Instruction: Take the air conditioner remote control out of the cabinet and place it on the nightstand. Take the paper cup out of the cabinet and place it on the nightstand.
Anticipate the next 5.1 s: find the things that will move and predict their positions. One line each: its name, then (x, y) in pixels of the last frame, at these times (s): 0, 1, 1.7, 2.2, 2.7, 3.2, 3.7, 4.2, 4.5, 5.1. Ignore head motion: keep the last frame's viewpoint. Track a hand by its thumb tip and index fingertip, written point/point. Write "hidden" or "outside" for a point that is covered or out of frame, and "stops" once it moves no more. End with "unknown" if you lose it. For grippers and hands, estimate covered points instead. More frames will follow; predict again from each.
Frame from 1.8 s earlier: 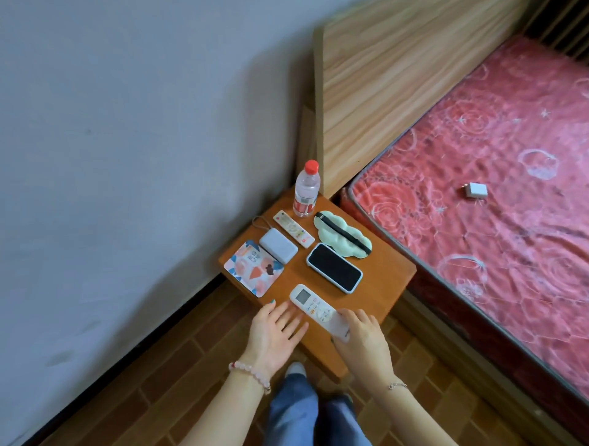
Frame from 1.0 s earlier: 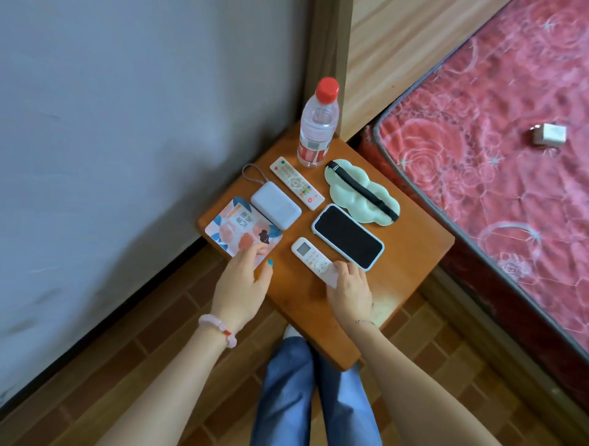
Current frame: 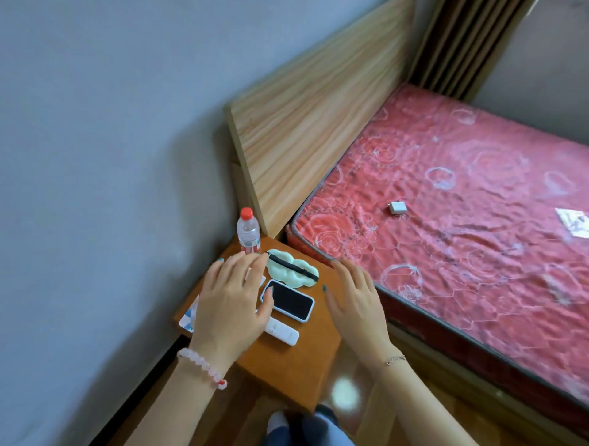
left hand: (268, 290)/(262, 262) outside unknown
right hand: (327, 287)/(334, 264) outside unknown

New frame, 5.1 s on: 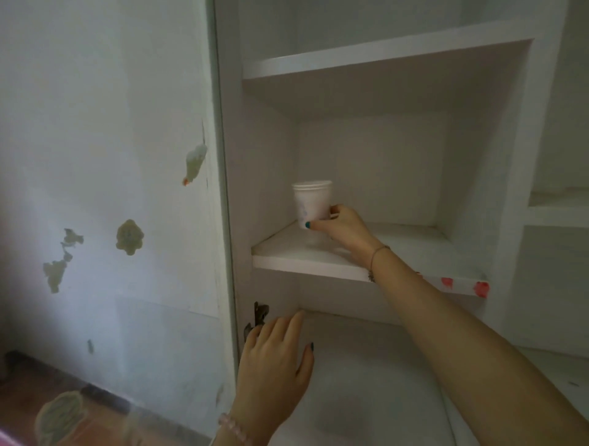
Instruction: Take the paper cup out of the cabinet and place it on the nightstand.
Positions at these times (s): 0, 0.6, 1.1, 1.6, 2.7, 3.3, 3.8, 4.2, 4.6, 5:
white paper cup: (313, 203) (383, 297) outside outside hidden hidden hidden hidden hidden hidden
left hand: (310, 347)/(307, 325) (340, 345)/(328, 311) outside/(387, 435) outside unknown
right hand: (307, 224)/(316, 218) (373, 321)/(383, 295) outside outside unknown

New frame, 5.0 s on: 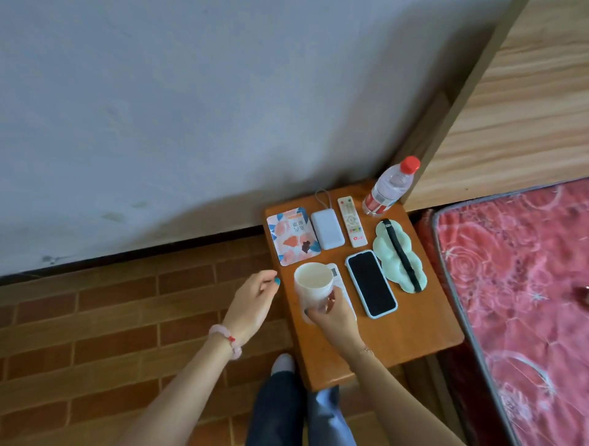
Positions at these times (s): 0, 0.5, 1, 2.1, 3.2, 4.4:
white paper cup: (314, 289) (306, 277) (305, 279) (305, 279) hidden hidden
left hand: (277, 277)/(279, 269) (262, 306)/(254, 289) (265, 309)/(258, 288) (438, 334)/(479, 259) unknown
right hand: (303, 307)/(319, 284) (293, 284)/(310, 265) (319, 296)/(331, 272) outside unknown

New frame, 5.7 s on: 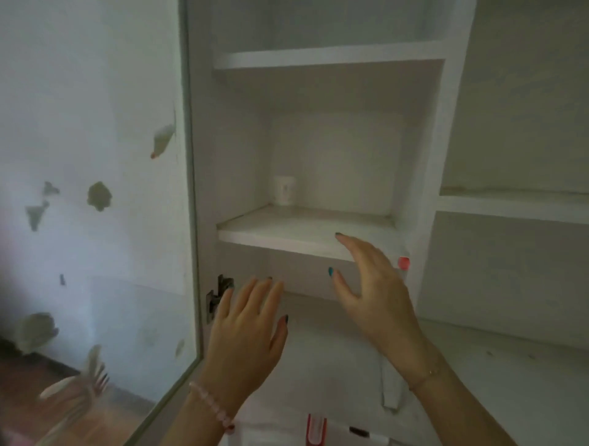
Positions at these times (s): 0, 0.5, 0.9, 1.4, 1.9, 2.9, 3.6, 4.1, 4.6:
white paper cup: (284, 190) (284, 190) (283, 190) (281, 185) (304, 200) (275, 336) outside hidden hidden
left hand: (283, 318)/(275, 293) (275, 305)/(268, 285) (261, 303)/(256, 284) (257, 298)/(256, 275) (263, 272)/(267, 258) (232, 330)/(252, 323) outside unknown
right hand: (331, 269)/(335, 233) (288, 195)/(300, 186) (276, 198)/(292, 191) (275, 197)/(287, 194) (300, 216)/(304, 206) (272, 356)/(281, 333) outside unknown

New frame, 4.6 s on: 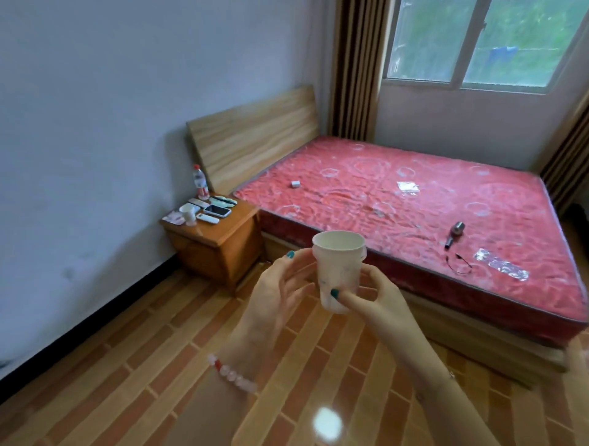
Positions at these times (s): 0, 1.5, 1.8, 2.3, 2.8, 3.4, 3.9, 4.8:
white paper cup: (339, 269) (200, 172) (192, 175) (195, 198) (196, 212) (198, 212) (198, 212) hidden
left hand: (291, 254)/(321, 252) (181, 172)/(190, 169) (177, 177)/(184, 177) (175, 192)/(175, 192) (176, 206)/(173, 210) (180, 201)/(178, 206) (184, 160)/(183, 161) (246, 127)/(254, 122)
right hand: (334, 290)/(343, 265) (203, 185)/(205, 179) (193, 185)/(197, 181) (194, 206)/(201, 202) (194, 218)/(201, 214) (206, 218)/(212, 211) (207, 162)/(214, 156) (264, 127)/(279, 119)

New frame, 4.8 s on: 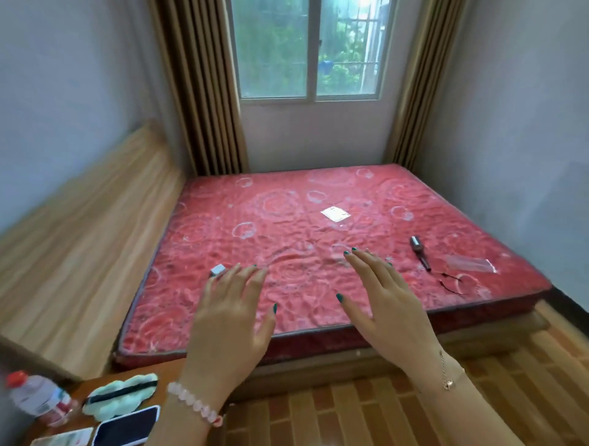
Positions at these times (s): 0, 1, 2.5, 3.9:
left hand: (271, 306)/(262, 274) outside outside outside
right hand: (339, 293)/(345, 253) outside outside unknown

